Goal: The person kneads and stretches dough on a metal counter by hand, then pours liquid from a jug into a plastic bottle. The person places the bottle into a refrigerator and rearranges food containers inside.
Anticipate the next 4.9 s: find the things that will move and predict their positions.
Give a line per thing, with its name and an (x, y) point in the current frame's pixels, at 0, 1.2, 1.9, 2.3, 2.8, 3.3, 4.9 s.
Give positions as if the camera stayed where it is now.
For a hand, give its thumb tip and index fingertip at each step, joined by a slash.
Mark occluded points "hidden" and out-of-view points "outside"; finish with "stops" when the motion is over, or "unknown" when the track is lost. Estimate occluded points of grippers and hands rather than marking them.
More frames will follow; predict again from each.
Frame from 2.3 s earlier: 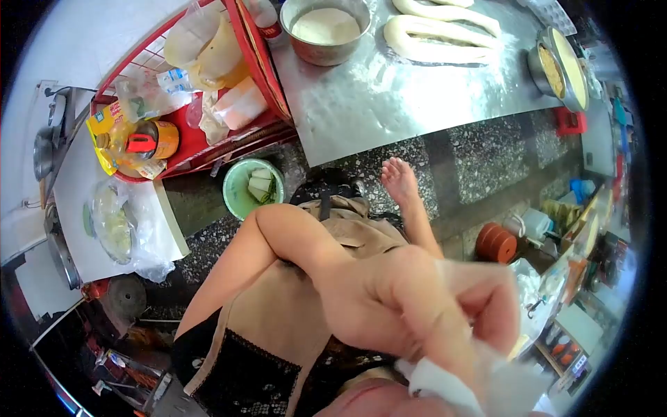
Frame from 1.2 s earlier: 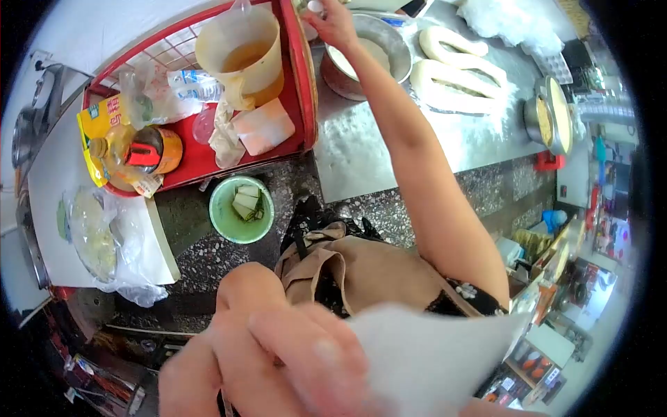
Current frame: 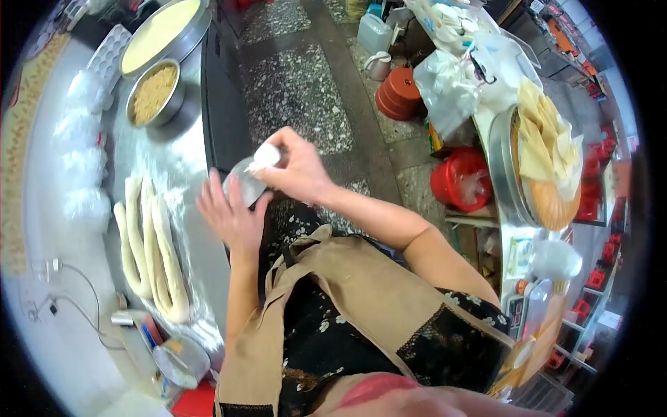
clear plastic bottle with red label: (246, 181) outside outside outside (341, 5) stops
large translucent plastic jug: (374, 33) (374, 33) (377, 30) (372, 30) (360, 29) (356, 17) (353, 12)
left hand: (252, 194)/(222, 178) outside outside (342, 3)/(345, 0) (342, 12)/(345, 7) stops
right hand: (260, 166)/(271, 145) outside (376, 20)/(380, 20) (375, 20)/(380, 21) (371, 18)/(370, 22) (349, 11)/(355, 10) outside

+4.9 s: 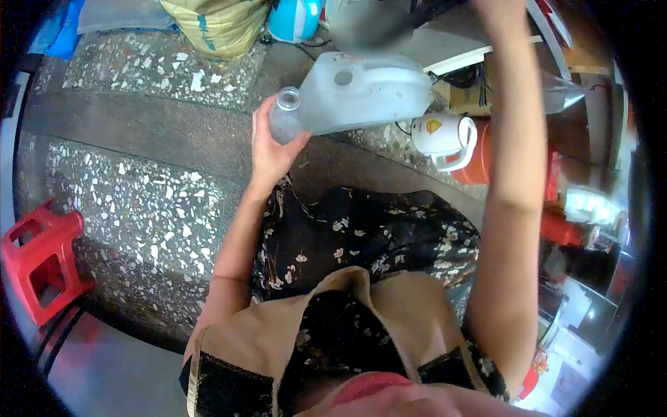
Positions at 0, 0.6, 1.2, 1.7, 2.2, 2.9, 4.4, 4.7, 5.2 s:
clear plastic bottle with red label: (286, 118) (274, 110) (186, 142) (173, 148) (168, 155) (170, 159) stops
large translucent plastic jug: (365, 92) (340, 91) (254, 112) (231, 122) (221, 127) (213, 134) (207, 140) stops
left hand: (306, 134)/(274, 98) (283, 121)/(266, 92) (196, 149)/(186, 120) (179, 153)/(174, 128) (175, 159)/(172, 135) (178, 164)/(173, 140) stops

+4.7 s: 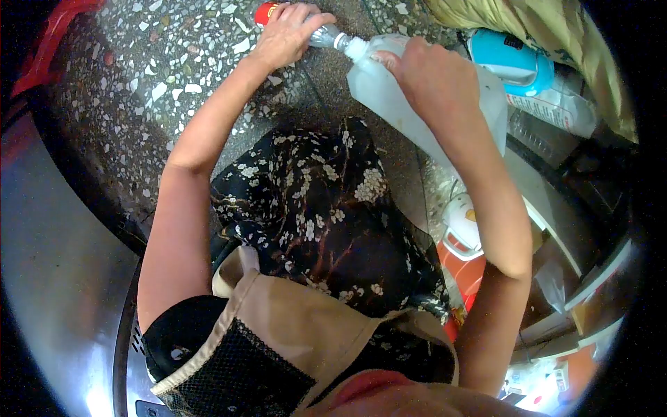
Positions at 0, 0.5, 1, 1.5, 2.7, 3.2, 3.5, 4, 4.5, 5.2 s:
left hand: (302, 40)/(335, 18) (303, 39)/(340, 21) (304, 38)/(339, 20) (303, 37)/(339, 19) (311, 33)/(336, 18) stops

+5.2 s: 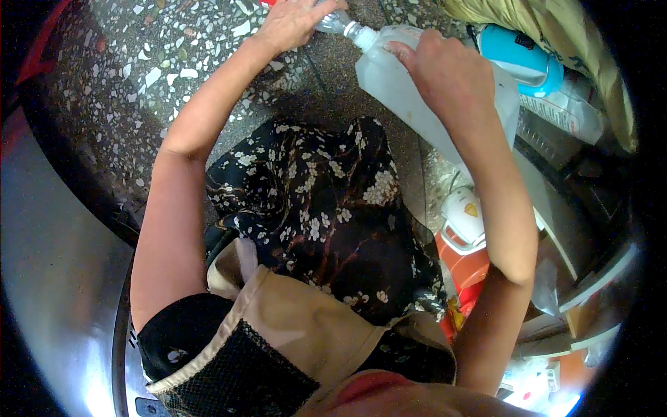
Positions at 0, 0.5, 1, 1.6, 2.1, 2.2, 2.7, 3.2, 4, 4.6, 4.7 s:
clear plastic bottle with red label: (310, 14) (311, 14) (311, 14) (313, 15) (316, 15) (317, 15) (373, 51) (496, 96) (520, 169) (508, 181) (506, 185)
large translucent plastic jug: (435, 90) (436, 90) (436, 90) (436, 90) (439, 92) (441, 94) (474, 129) (488, 163) (532, 221) stops
left hand: (319, 17)/(344, 2) (325, 16)/(346, 3) (323, 15)/(345, 3) (320, 20)/(348, 4) (324, 17)/(350, 4) (326, 18)/(352, 4) (372, 63)/(402, 42) (484, 124)/(510, 73) (499, 189)/(541, 153) (490, 201)/(531, 165) (490, 204)/(530, 167)

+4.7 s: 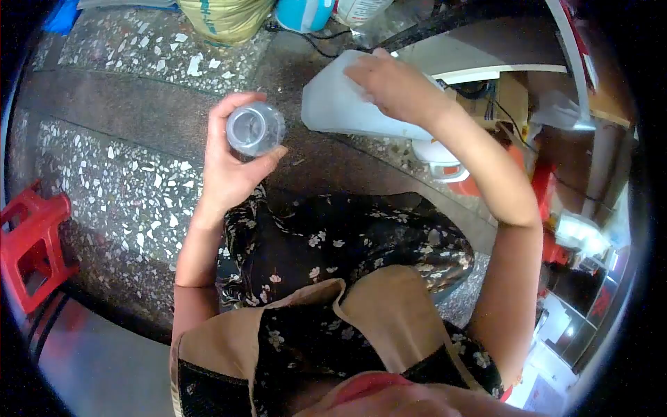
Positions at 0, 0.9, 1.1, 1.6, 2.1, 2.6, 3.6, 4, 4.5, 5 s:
clear plastic bottle with red label: (256, 130) (231, 241) outside hidden hidden hidden hidden hidden hidden hidden
large translucent plastic jug: (362, 99) (367, 101) (362, 108) (378, 90) (378, 90) (378, 90) hidden hidden hidden hidden
steel refrigerator door: (104, 360) (104, 360) (104, 360) (104, 360) (104, 360) (104, 360) (104, 360) (104, 360) (104, 360) (126, 400)
left hand: (281, 151)/(251, 96) (313, 264)/(178, 149) outside/(94, 416) unknown
right hand: (368, 91)/(360, 76) (367, 93)/(361, 73) (365, 83)/(352, 76) (57, 369)/(35, 258) unknown

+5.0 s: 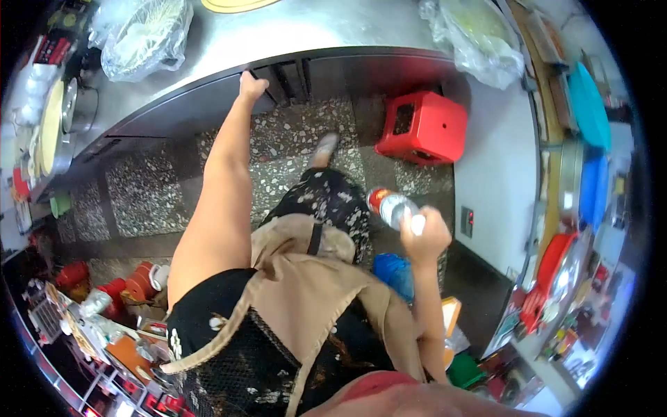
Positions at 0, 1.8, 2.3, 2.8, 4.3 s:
steel refrigerator door: (193, 109) hidden hidden (190, 228) (207, 169)
steel refrigerator door: (375, 75) (375, 75) (375, 75) (375, 75) (396, 129)

